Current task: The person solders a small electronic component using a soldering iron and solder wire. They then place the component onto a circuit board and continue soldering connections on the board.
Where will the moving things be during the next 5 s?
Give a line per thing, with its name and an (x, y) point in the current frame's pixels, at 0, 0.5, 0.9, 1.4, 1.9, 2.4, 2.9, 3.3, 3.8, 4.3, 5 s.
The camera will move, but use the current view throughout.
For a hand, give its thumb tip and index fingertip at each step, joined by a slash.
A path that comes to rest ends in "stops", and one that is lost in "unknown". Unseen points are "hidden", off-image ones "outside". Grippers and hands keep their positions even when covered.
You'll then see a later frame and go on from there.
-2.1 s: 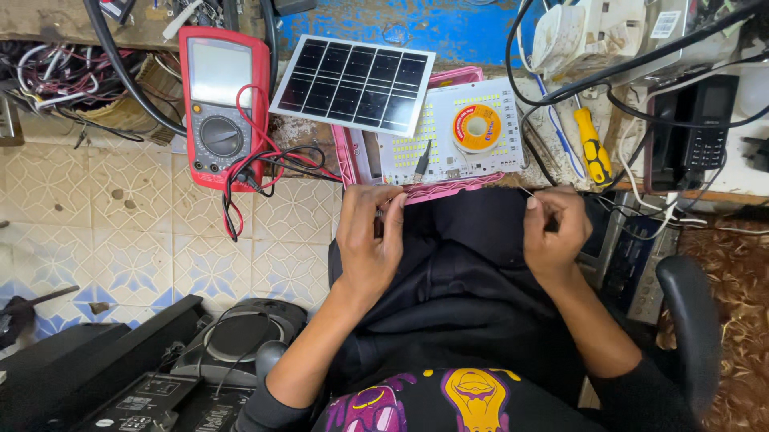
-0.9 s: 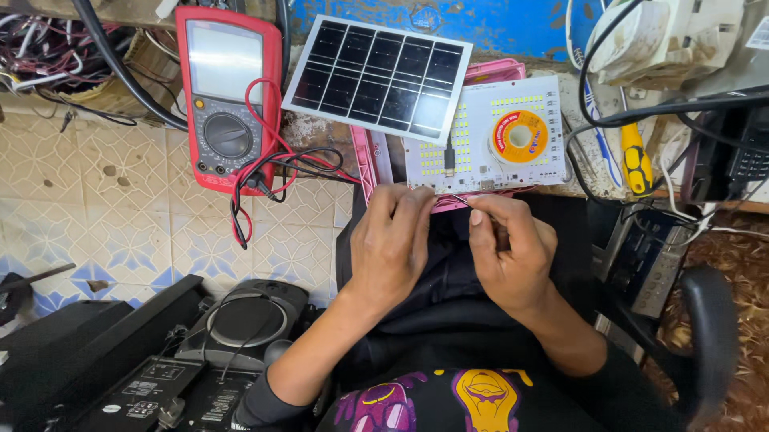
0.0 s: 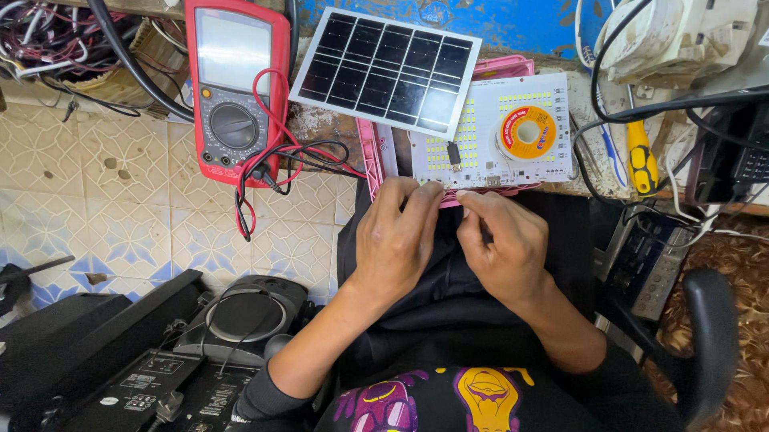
small black connector with metal tip and wire leads: (454, 155) (454, 155) (454, 155) (454, 155) (454, 155) (454, 155) (454, 155) (454, 155) (454, 155) (441, 157) (482, 266)
thin metal pin: (453, 193) (457, 192) (460, 191) (464, 190) (558, 203) hidden hidden hidden hidden hidden hidden
left hand: (436, 193)/(439, 186) (437, 193)/(439, 187) (434, 186)/(437, 179) (359, 144)/(361, 138) (353, 146)/(358, 123) (355, 149)/(359, 122) (359, 137)/(349, 119) (375, 124)/(353, 134) (395, 147)/(406, 138) (401, 162)/(416, 149) (483, 281)/(491, 274)
right hand: (472, 201)/(458, 194) (473, 199)/(457, 195) (472, 196)/(456, 196) (491, 196)/(472, 193) (583, 205)/(569, 198) (585, 173)/(570, 176) (563, 168)/(562, 180) (577, 179)/(579, 176) (495, 187)/(509, 182) (450, 169)/(463, 161) (496, 285)/(513, 260)

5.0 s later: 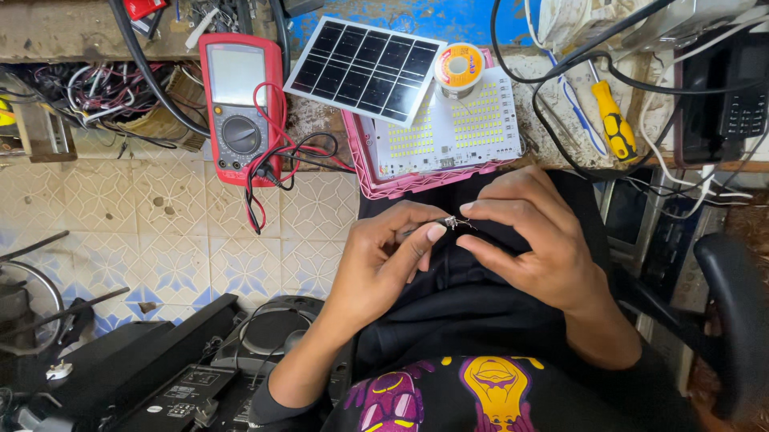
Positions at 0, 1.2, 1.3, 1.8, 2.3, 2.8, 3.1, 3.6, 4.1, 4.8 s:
small black connector with metal tip and wire leads: (447, 223) (451, 224) (451, 223) (456, 228) (456, 227) (456, 227) (457, 228) (458, 229) (462, 230) (458, 223)
left hand: (439, 227)/(451, 226) (444, 234)/(454, 223) (443, 233)/(453, 221) (445, 238)/(457, 220) (444, 235)/(459, 220) (444, 236)/(459, 221) (445, 237)/(460, 222) (447, 238)/(462, 222) (450, 238)/(464, 224) (447, 232)/(460, 219)
right hand: (457, 235)/(466, 208) (482, 230)/(507, 227) (475, 227)/(496, 222) (478, 214)/(478, 207) (488, 213)/(480, 210) (489, 221)/(484, 217) (494, 222)/(492, 208) (483, 221)/(483, 216) (482, 207)/(481, 204) (474, 214)/(476, 204)

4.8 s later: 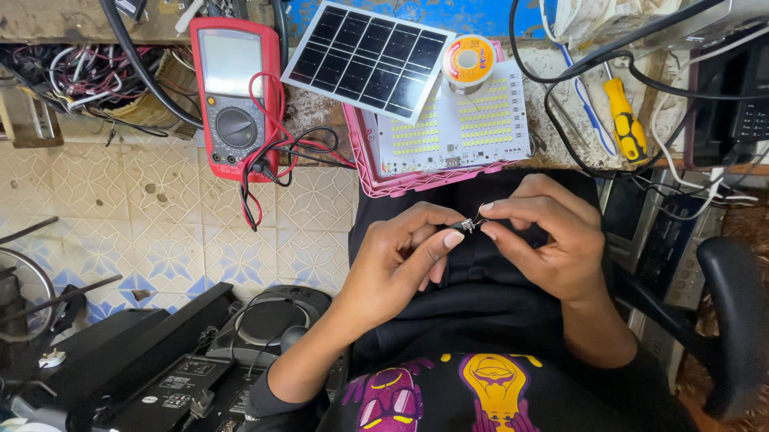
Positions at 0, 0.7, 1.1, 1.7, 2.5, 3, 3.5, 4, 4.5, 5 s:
solder wire spool with orange label: (469, 62) (469, 62) (469, 62) (469, 62) (469, 62) (469, 62) (469, 62) (471, 145) (465, 146) (490, 154)
small black connector with metal tip and wire leads: (464, 226) (462, 224) (462, 222) (467, 229) (467, 230) (463, 225) (437, 203) (445, 211) (446, 206) (444, 202)
left hand: (453, 236)/(467, 222) (452, 233)/(468, 221) (450, 233)/(466, 220) (457, 238)/(472, 227) (455, 239)/(471, 225) (451, 235)/(466, 224) (430, 211)/(437, 208) (437, 215)/(446, 218) (440, 212)/(450, 215) (438, 208)/(448, 210)
right hand: (482, 217)/(484, 207) (482, 213)/(484, 215) (490, 211)/(491, 212) (484, 218)/(484, 218) (485, 230)/(487, 222) (493, 205)/(500, 206) (449, 102)/(458, 27) (452, 159)/(459, 113) (472, 171)/(468, 126) (484, 172)/(497, 135)

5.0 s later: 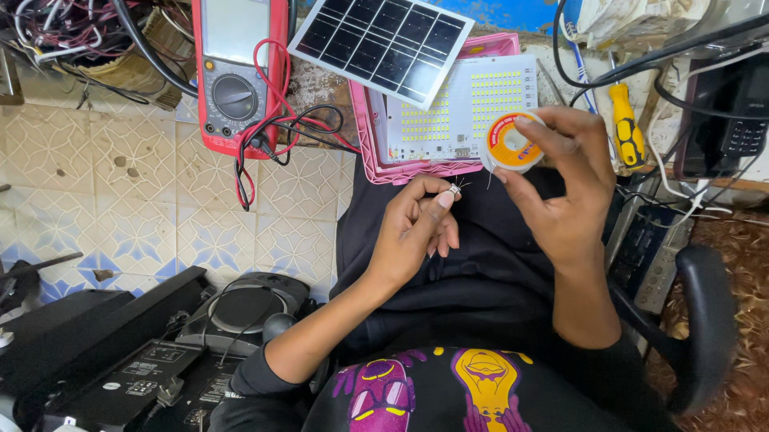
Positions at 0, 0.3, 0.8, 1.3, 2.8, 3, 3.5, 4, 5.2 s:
solder wire spool with orange label: (513, 143) (504, 149) (501, 143) (504, 136) (478, 57) (490, 89) (537, 183) (528, 159) (460, 139)
small black connector with metal tip and wire leads: (453, 191) (454, 190) (456, 193) (459, 195) (458, 195) (446, 191) (418, 182) (428, 183) (430, 183)
left hand: (448, 196)/(456, 200) (449, 197)/(456, 201) (449, 199)/(462, 196) (451, 200)/(465, 197) (454, 201)/(459, 203) (442, 197)/(448, 196) (414, 188)/(423, 185) (422, 191)/(429, 187) (428, 193)/(435, 184)
right hand: (500, 162)/(520, 124) (491, 168)/(512, 131) (486, 173)/(515, 120) (501, 164)/(516, 115) (480, 87)/(476, 54) (477, 115)/(490, 92) (523, 192)/(548, 174) (512, 168)/(534, 154) (479, 162)/(482, 141)

